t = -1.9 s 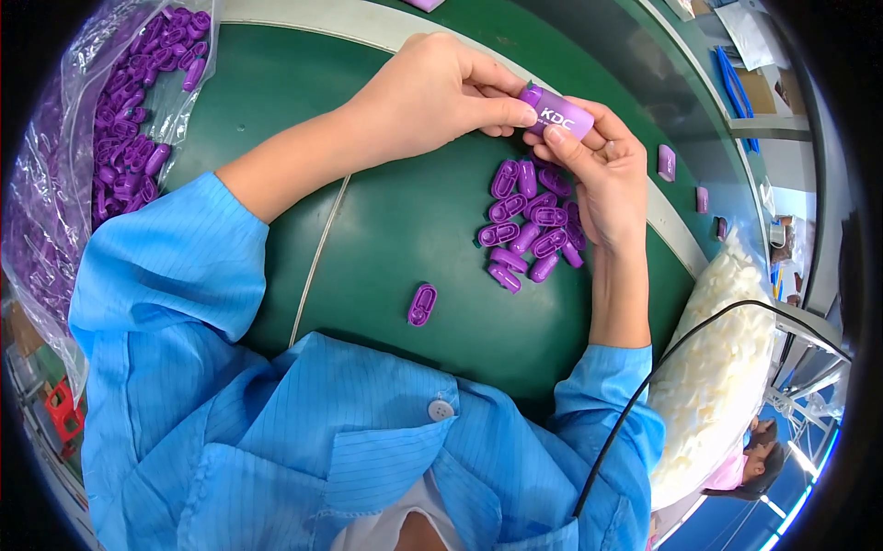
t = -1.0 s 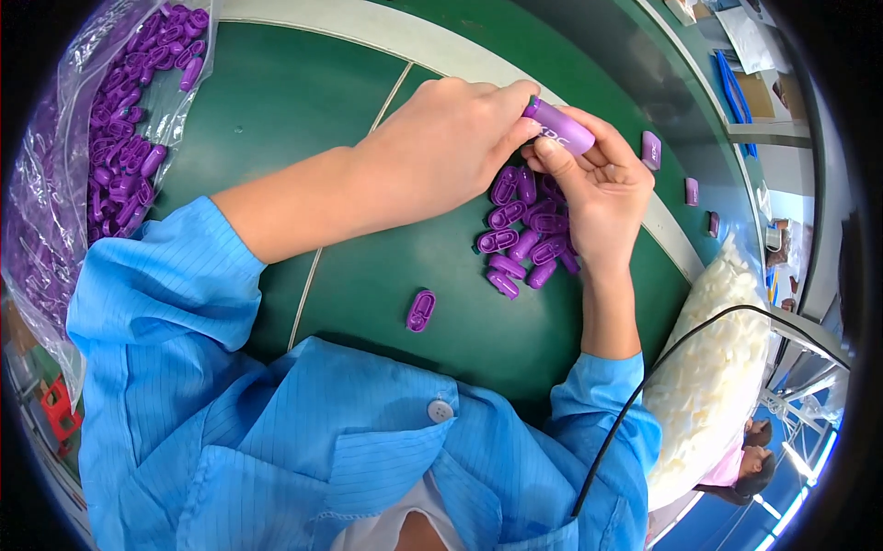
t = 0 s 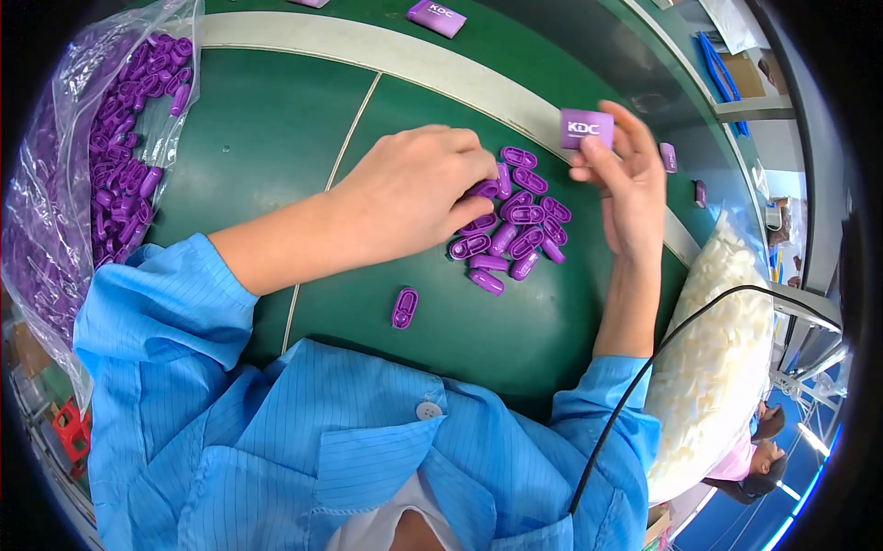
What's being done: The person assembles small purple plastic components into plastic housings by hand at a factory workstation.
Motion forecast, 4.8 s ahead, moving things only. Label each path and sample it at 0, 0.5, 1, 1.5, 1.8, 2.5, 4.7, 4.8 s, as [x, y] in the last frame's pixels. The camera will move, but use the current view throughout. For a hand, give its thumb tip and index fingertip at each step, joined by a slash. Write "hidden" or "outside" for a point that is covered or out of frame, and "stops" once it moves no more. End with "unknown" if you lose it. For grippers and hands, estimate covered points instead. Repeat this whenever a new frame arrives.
purple KDC housing: [586, 129] [527, 127] [529, 134] [548, 113] [489, 34] outside stops
purple KDC housing: [668, 157] [668, 157] [668, 157] [668, 157] [649, 149] [619, 136] [528, 116] [528, 112]
purple oval end cap: [484, 189] [496, 108] [501, 117] [524, 93] [472, 19] [422, 10] hidden hidden
purple oval end cap: [404, 307] [404, 307] [404, 307] [404, 307] [404, 307] [416, 293] [504, 105] [504, 100]
left hand: [489, 203]/[492, 172] [491, 121]/[510, 92] [493, 136]/[500, 109] [515, 120]/[530, 69] [485, 31]/[475, 23] [411, 311]/[426, 289] [492, 142]/[504, 113] [492, 141]/[503, 108]
right hand: [589, 135]/[597, 108] [528, 138]/[527, 115] [524, 149]/[528, 118] [535, 127]/[549, 98] [630, 96]/[639, 82] [613, 106]/[625, 93] [529, 126]/[528, 116] [526, 126]/[527, 116]

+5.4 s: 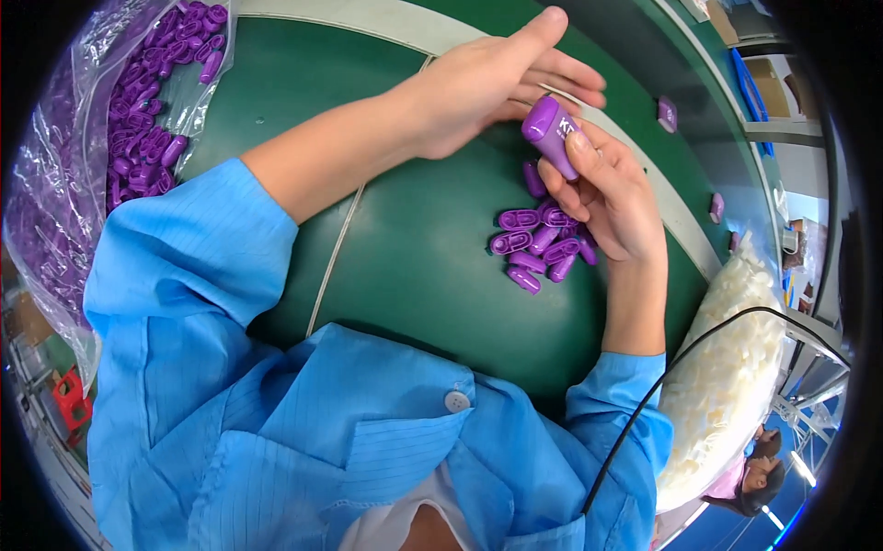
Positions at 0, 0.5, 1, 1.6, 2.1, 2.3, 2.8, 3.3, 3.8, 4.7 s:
purple KDC housing: [556, 139] [554, 95] [551, 64] [526, 21] stops
purple KDC housing: [666, 114] [666, 114] [667, 112] [668, 110] [629, 130] [619, 126] [618, 144] [610, 140] [606, 138] [577, 72]
purple oval end cap: [539, 117] [538, 78] [537, 57] outside stops
purple oval end cap: hidden hidden [609, 144] [622, 142] [557, 103] [562, 107] [571, 116] [574, 113] [585, 118] [575, 56]
left hand: [566, 29]/[595, 90] [578, 72]/[546, 183] [543, 43]/[540, 40] [618, 131]/[619, 117] [561, 116]/[574, 101] [562, 110]/[573, 94] [557, 120]/[567, 94] [554, 121]/[562, 97] [556, 124]/[564, 101] [559, 70]/[552, 50]
right hand: [580, 126]/[549, 130] [505, 172]/[496, 155] [641, 79]/[633, 78] [660, 107]/[665, 108] [621, 127]/[605, 111] [609, 127]/[596, 110] [596, 138]/[592, 116] [587, 137]/[584, 120] [581, 141]/[585, 124] [611, 99]/[626, 84]

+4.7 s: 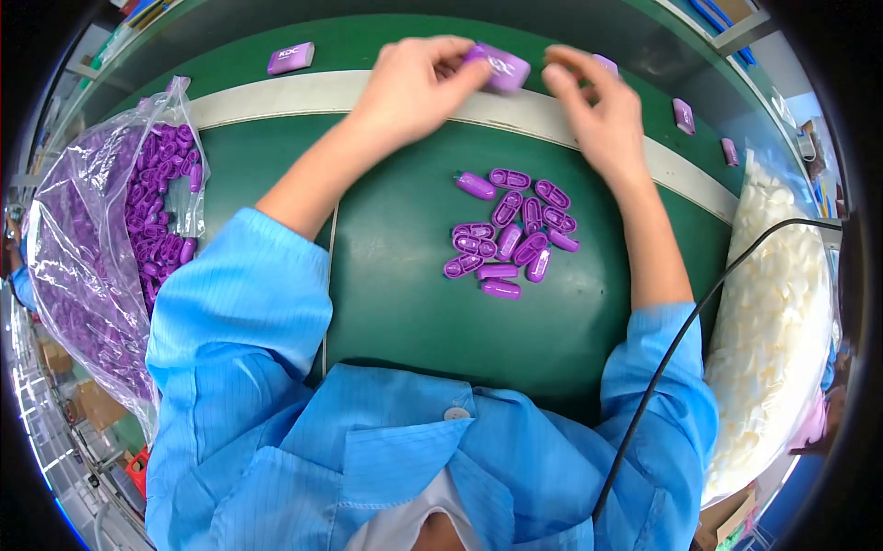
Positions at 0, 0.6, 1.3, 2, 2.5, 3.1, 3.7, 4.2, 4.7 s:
purple KDC housing: [499, 67] [255, 56] stops
purple KDC housing: [606, 66] [593, 85] [515, 125] [505, 142] [469, 39] [324, 43] stops
purple KDC housing: [683, 116] [683, 116] [683, 116] [683, 116] [627, 78] [554, 127] [522, 132] [514, 139] [463, 48]
purple KDC housing: [728, 152] [728, 152] [728, 152] [728, 152] [728, 152] [728, 152] [728, 152] [728, 152] [644, 84]
purple oval end cap: [475, 56] [242, 57] stops
purple oval end cap: [476, 185] [493, 190] [481, 117] [473, 138] [448, 30] [307, 43] stops
purple oval end cap: [510, 179] [510, 179] [510, 179] [510, 179] [510, 179] [508, 152] [491, 120] [486, 129] [443, 34]
left hand: [488, 72]/[479, 55] [481, 202]/[488, 175] [484, 135]/[487, 110] [476, 155]/[479, 113] [459, 48]/[444, 24] [497, 169]/[500, 143] [486, 134]/[488, 111] [490, 148]/[491, 111] [458, 54]/[443, 34]
right hand: [552, 78]/[564, 55] [577, 81]/[602, 62] [520, 134]/[516, 113] [512, 152]/[513, 122] [625, 65]/[639, 56] [548, 124]/[543, 101] [521, 140]/[516, 109] [513, 153]/[511, 114] [628, 66]/[631, 53]

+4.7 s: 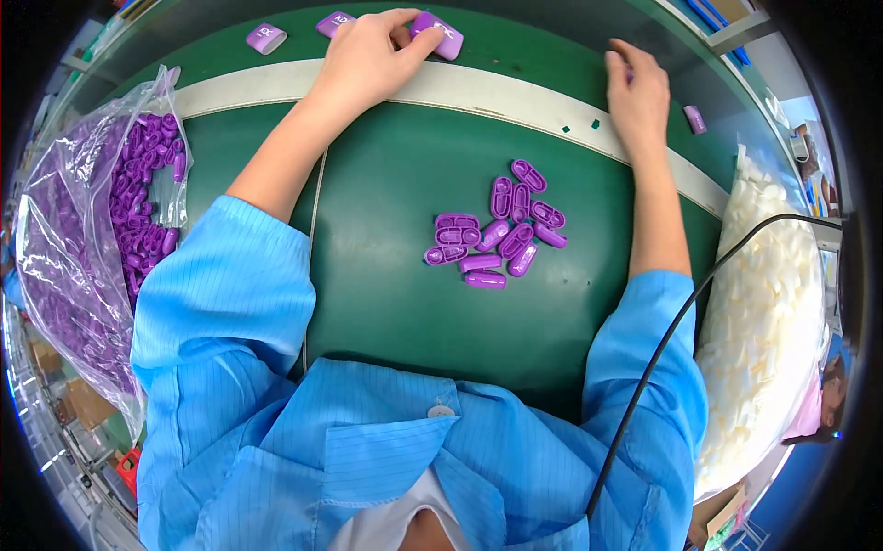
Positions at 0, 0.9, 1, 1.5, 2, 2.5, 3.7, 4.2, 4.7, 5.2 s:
purple KDC housing: [440, 36] [461, 43] [463, 43] [445, 30] [394, 26] stops
purple KDC housing: [628, 73] [587, 81] [590, 81] [597, 77] [585, 75] [471, 97] [464, 84] [250, 53] stops
purple KDC housing: [694, 120] [694, 120] [694, 120] [694, 120] [694, 120] [694, 120] [694, 120] [597, 60] [525, 93] [490, 107]
purple oval end cap: [421, 23] hidden hidden hidden [372, 26] stops
purple oval end cap: [501, 197] [501, 197] [501, 197] [501, 197] [503, 199] [453, 95] [437, 71] [254, 47] stops
purple oval end cap: [457, 222] [457, 222] [457, 222] [457, 222] [457, 222] [457, 222] [457, 222] [457, 222] [476, 116] [469, 93]
left hand: [437, 44]/[423, 24] [482, 55]/[474, 16] [489, 55]/[479, 15] [429, 45]/[449, 29] [508, 211]/[500, 182] [461, 107]/[476, 71] [460, 82]/[458, 64] [461, 173]/[467, 141] [478, 129]/[480, 118] [462, 99]/[472, 64]
right hand: [611, 55]/[615, 42] [580, 77]/[588, 63] [581, 77]/[588, 64] [589, 71]/[594, 59] [585, 71]/[593, 60] [494, 107]/[495, 87] [487, 91]/[484, 74] [585, 54]/[604, 32] [533, 92]/[525, 85] [499, 111]/[493, 98]

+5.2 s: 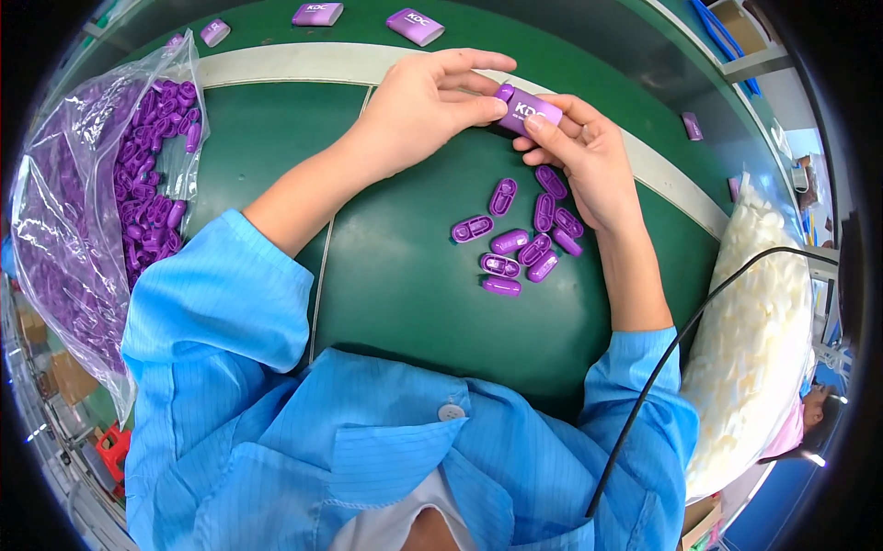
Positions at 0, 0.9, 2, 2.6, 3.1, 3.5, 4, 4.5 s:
purple KDC housing: [533, 114] [523, 117] [483, 38] [270, 23] stops
purple KDC housing: [691, 125] [691, 125] [646, 90] [605, 103] [535, 125] [537, 130] [529, 114] [423, 29]
purple oval end cap: [504, 96] [494, 107] [460, 25] [254, 26] stops
purple oval end cap: [502, 197] [502, 197] [502, 197] [508, 189] [504, 107] [505, 117] [503, 102] [401, 26]
left hand: [497, 102]/[508, 69] [493, 121]/[504, 95] [479, 27]/[457, 18] [504, 199]/[497, 181] [497, 120]/[510, 90] [506, 136]/[516, 106] [506, 123]/[511, 84] [494, 82]/[491, 63]
right hand: [531, 119]/[524, 104] [524, 130]/[524, 102] [628, 79]/[641, 66] [591, 93]/[594, 91] [534, 131]/[528, 111] [529, 139]/[526, 112] [530, 122]/[528, 98] [610, 91]/[613, 84]

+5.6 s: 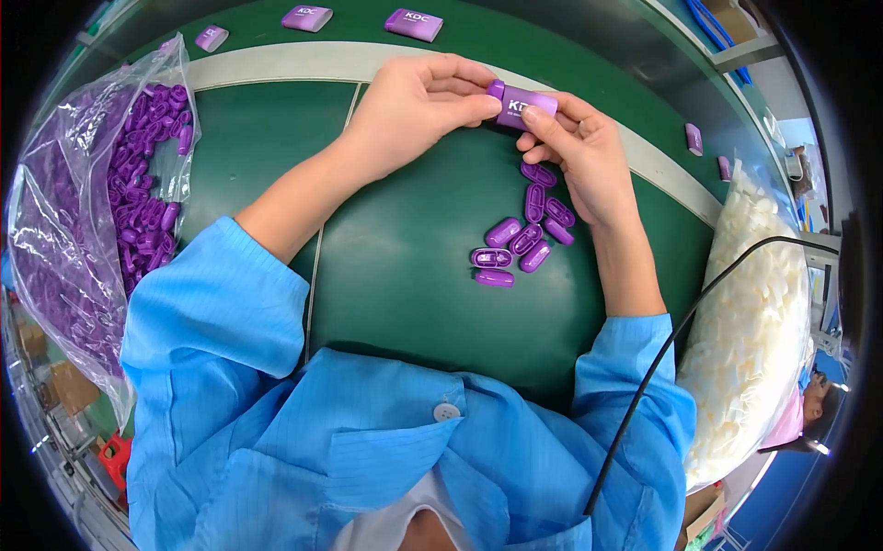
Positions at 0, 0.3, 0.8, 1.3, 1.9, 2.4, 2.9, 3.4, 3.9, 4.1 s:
purple KDC housing: [527, 109] [526, 107] [522, 114] [527, 97] [410, 21] stops
purple KDC housing: [693, 139] [693, 139] [693, 139] [693, 139] [652, 99] [558, 74] [531, 102] [513, 111] stops
purple oval end cap: [495, 92] [496, 94] [495, 106] [502, 84] [446, 38] [403, 10] [403, 10] [403, 10] hidden hidden
purple oval end cap: [538, 174] [538, 174] [538, 174] [538, 174] [538, 174] [520, 138] [488, 105] [480, 92] stops
left hand: [490, 103]/[492, 85] [493, 107]/[496, 84] [494, 127]/[500, 100] [500, 103]/[502, 66] [477, 71]/[483, 28] [503, 153]/[507, 126] [487, 124]/[496, 97] [478, 105]/[482, 81] [487, 120]/[488, 93] [480, 120]/[480, 83]
right hand: [525, 112]/[515, 103] [527, 113]/[519, 94] [524, 124]/[519, 103] [519, 103]/[520, 85] [632, 85]/[644, 77] [564, 84]/[560, 66] [535, 109]/[522, 86] [514, 118]/[510, 94] [512, 125]/[511, 95] [506, 126]/[512, 96]

